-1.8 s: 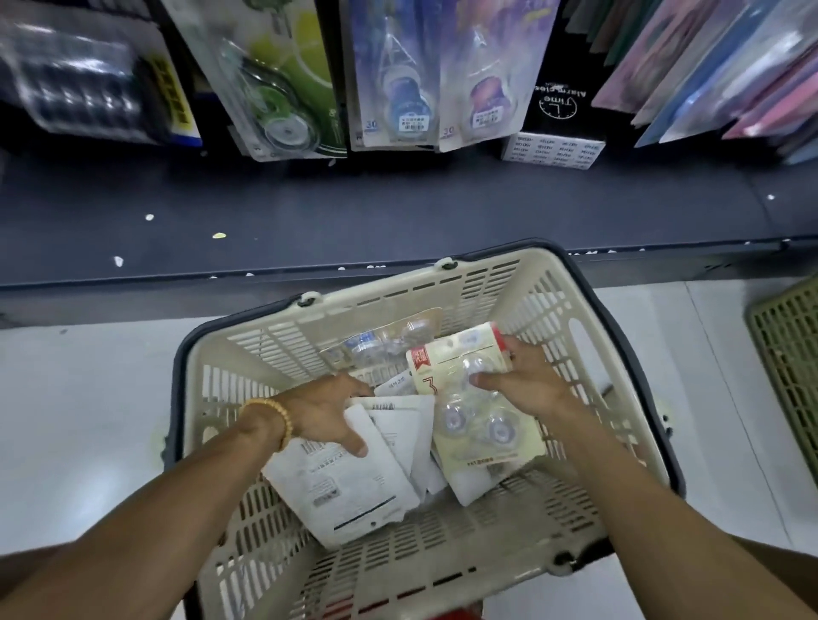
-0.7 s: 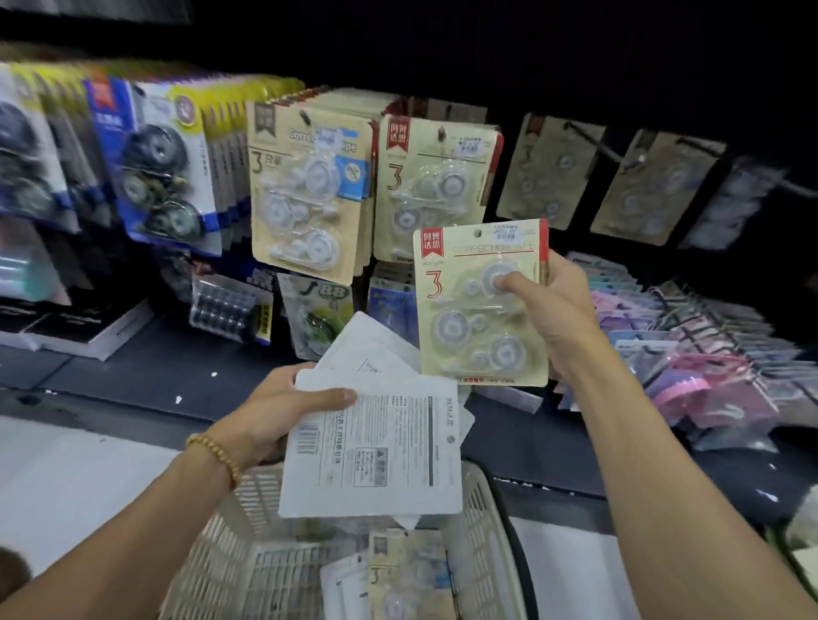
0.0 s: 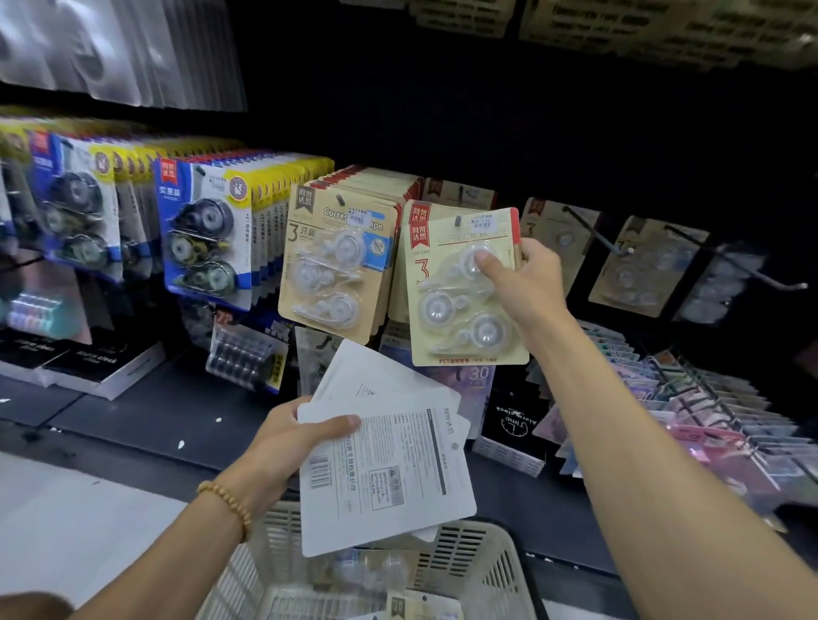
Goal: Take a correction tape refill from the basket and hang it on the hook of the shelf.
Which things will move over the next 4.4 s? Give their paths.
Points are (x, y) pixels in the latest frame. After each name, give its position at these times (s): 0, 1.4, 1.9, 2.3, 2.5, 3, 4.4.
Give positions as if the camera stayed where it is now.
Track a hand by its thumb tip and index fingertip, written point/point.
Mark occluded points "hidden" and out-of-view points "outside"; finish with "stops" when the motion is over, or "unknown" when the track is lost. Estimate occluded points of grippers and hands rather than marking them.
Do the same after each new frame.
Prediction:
pale yellow correction tape pack: (465, 288) (445, 265) (445, 265) (445, 265) (445, 265) (445, 265) hidden
pale yellow correction tape pack: (385, 469) (427, 466) (446, 423) (439, 411) (430, 417) (411, 377) (444, 273)
pale yellow correction tape pack: (381, 384) (380, 406) (391, 430) (374, 425) (375, 419) (357, 393) (457, 497)
pale yellow correction tape pack: (392, 415) (396, 423) (375, 441) (397, 437) (397, 433) (373, 406) (403, 465)
left hand: (357, 426)/(350, 416) (377, 432)/(382, 414) (347, 437)/(357, 423) (360, 420)/(359, 404) (357, 419)/(355, 402) (343, 403)/(333, 381) (404, 494)/(428, 481)
right hand: (477, 251)/(485, 246) (525, 430)/(512, 423) (524, 388)/(523, 385) (463, 331)/(463, 327) (472, 360)/(451, 332) (473, 335)/(469, 333) (473, 454)/(483, 448)

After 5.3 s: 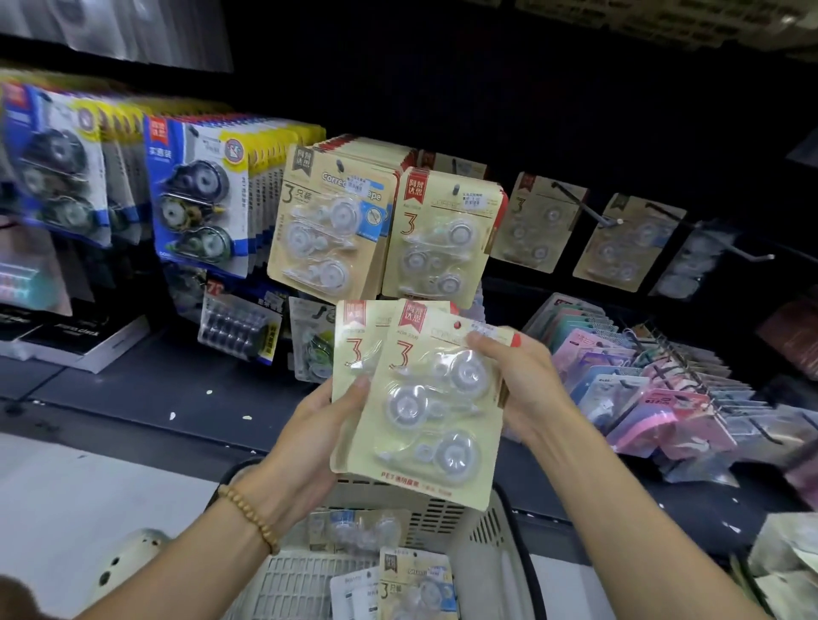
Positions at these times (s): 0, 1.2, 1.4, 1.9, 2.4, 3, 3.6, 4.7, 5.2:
pale yellow correction tape pack: (435, 404) (440, 242) (440, 242) hidden hidden hidden hidden hidden hidden
pale yellow correction tape pack: (371, 385) (357, 382) (389, 382) (452, 269) (450, 257) (451, 234) (441, 223) stops
tan and blue correction tape pack: (417, 589) (417, 589) (417, 589) (417, 589) (417, 589) (417, 589) (417, 589) outside (403, 616)
tan and blue correction tape pack: hidden hidden hidden hidden hidden hidden hidden outside (335, 588)
left hand: (370, 380)/(387, 366) (328, 384)/(332, 366) (359, 384)/(363, 364) (344, 404)/(346, 399) (335, 433)/(336, 426) (350, 437)/(349, 433) (366, 452)/(366, 451) (370, 619)/(364, 608) (368, 598)/(368, 602)
right hand: (465, 339)/(462, 335) (489, 246)/(507, 251) (411, 326)/(411, 326) (469, 226)/(478, 220) (464, 213)/(480, 211) (471, 201)/(492, 214) (482, 270)/(495, 270) (382, 607)/(415, 618) (401, 607)/(415, 608)

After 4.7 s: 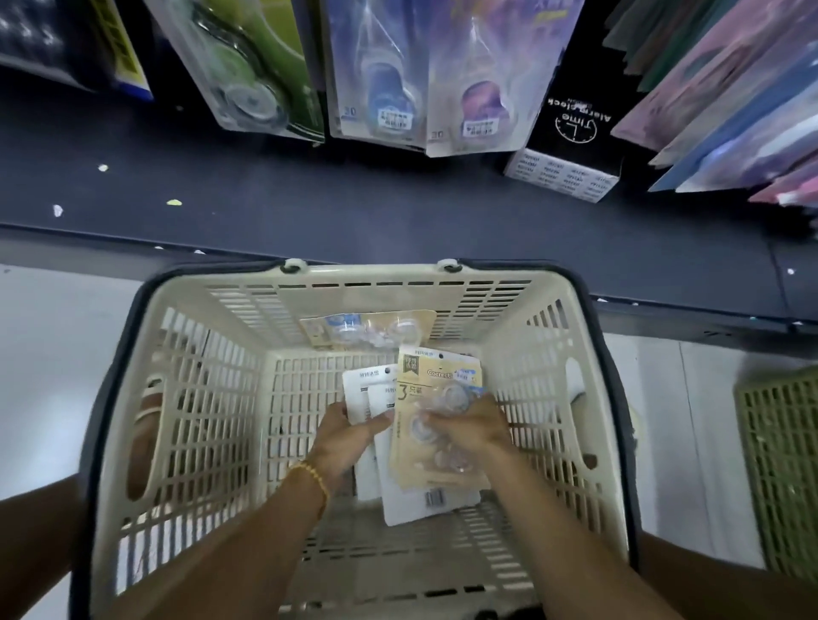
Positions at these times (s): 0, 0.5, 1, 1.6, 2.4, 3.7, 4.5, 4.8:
tan and blue correction tape pack: (437, 418) (433, 417) (453, 391) (601, 34) outside hidden hidden hidden
pale yellow correction tape pack: hidden hidden (403, 372) (323, 128) (256, 31) hidden hidden hidden
tan and blue correction tape pack: (419, 473) (401, 480) (387, 489) (332, 381) (238, 317) (326, 331) (247, 212) (243, 215)
tan and blue correction tape pack: (368, 428) (346, 406) (281, 401) outside outside hidden hidden hidden
left hand: (395, 421)/(387, 414) (389, 414)/(391, 411) (388, 426)/(379, 378) (297, 236)/(281, 180) (163, 149)/(193, 103) unknown
right hand: (408, 413)/(447, 405) (431, 417)/(447, 407) (484, 401)/(490, 366) unknown

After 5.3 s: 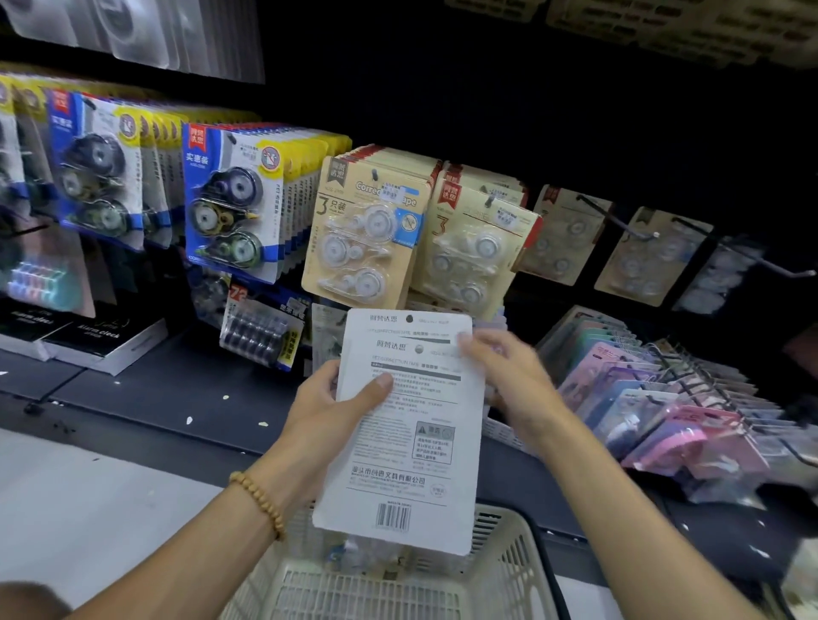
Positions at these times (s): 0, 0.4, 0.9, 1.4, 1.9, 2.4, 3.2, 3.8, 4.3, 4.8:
tan and blue correction tape pack: (401, 438) (454, 413) (383, 342) (345, 348) (378, 378) (372, 382) (405, 363) (476, 301) (476, 274) (464, 253)
tan and blue correction tape pack: (408, 384) (468, 396) (446, 356) (427, 347) (477, 279) (472, 254) (474, 253) (474, 253) hidden hidden
left hand: (392, 377)/(381, 367) (456, 539)/(459, 394) (420, 391)/(412, 370) (387, 374)/(374, 346) (376, 386)/(367, 373) (366, 387)/(360, 375) (388, 372)/(388, 359) (378, 428)/(380, 423) (369, 446)/(365, 444) (355, 493)/(353, 494)
right hand: (450, 341)/(458, 338) (480, 376)/(480, 368) (509, 333)/(472, 353) (478, 350)/(478, 352) (522, 224)/(521, 224) (506, 204)/(509, 205) (465, 372)/(451, 365) (518, 241)/(508, 237) (515, 216)/(506, 227) (512, 223)/(510, 237)

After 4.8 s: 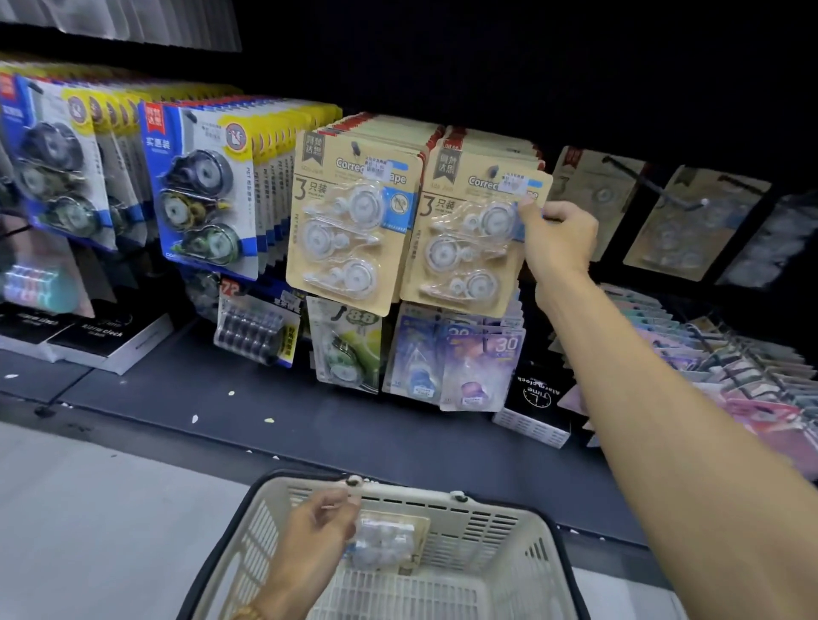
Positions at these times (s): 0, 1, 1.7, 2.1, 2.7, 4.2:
tan and blue correction tape pack: (473, 231) hidden (456, 217) (456, 217) (456, 217) hidden
tan and blue correction tape pack: (385, 542) (390, 556) (420, 528) (459, 578) (476, 370) (476, 221)
left hand: (356, 503)/(354, 504) (363, 538)/(356, 525) (384, 589)/(387, 564) (412, 552)/(415, 551) (392, 360)/(399, 357) (451, 441)/(449, 440)
right hand: (524, 196)/(522, 213) (418, 538)/(415, 541) (479, 534)/(462, 513) (497, 534)/(513, 456) (502, 335)/(509, 320) (573, 288)/(570, 298)

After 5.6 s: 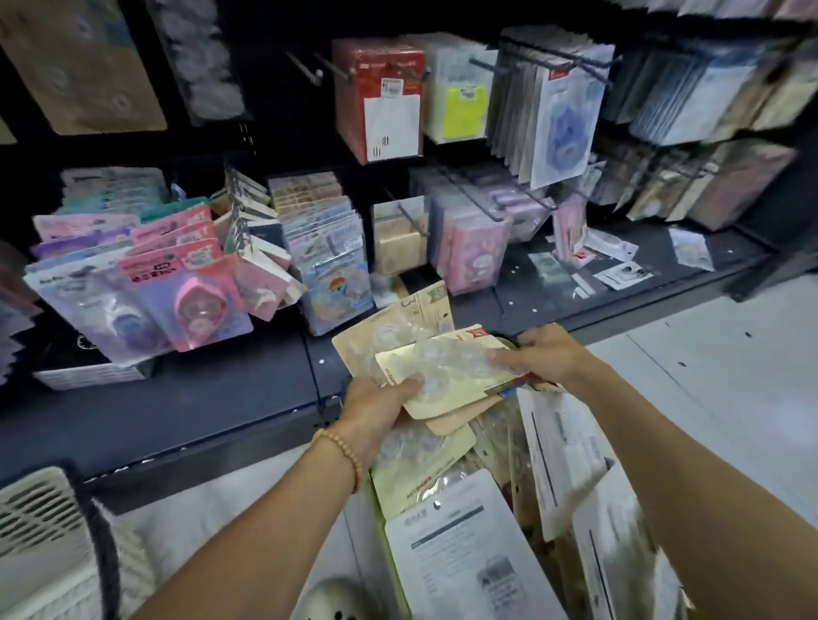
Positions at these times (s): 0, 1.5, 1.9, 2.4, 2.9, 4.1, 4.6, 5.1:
tan and blue correction tape pack: (391, 332) (342, 281) (103, 417) outside outside hidden hidden hidden
pale yellow correction tape pack: (450, 369) (203, 410) outside outside outside outside outside outside
tan and blue correction tape pack: (458, 409) (220, 471) outside outside outside outside outside outside
left hand: (422, 380)/(416, 383) (194, 418)/(153, 397) outside outside outside outside outside outside
right hand: (482, 358)/(515, 371) (410, 239)/(404, 234) (124, 311)/(118, 306) outside outside outside outside outside

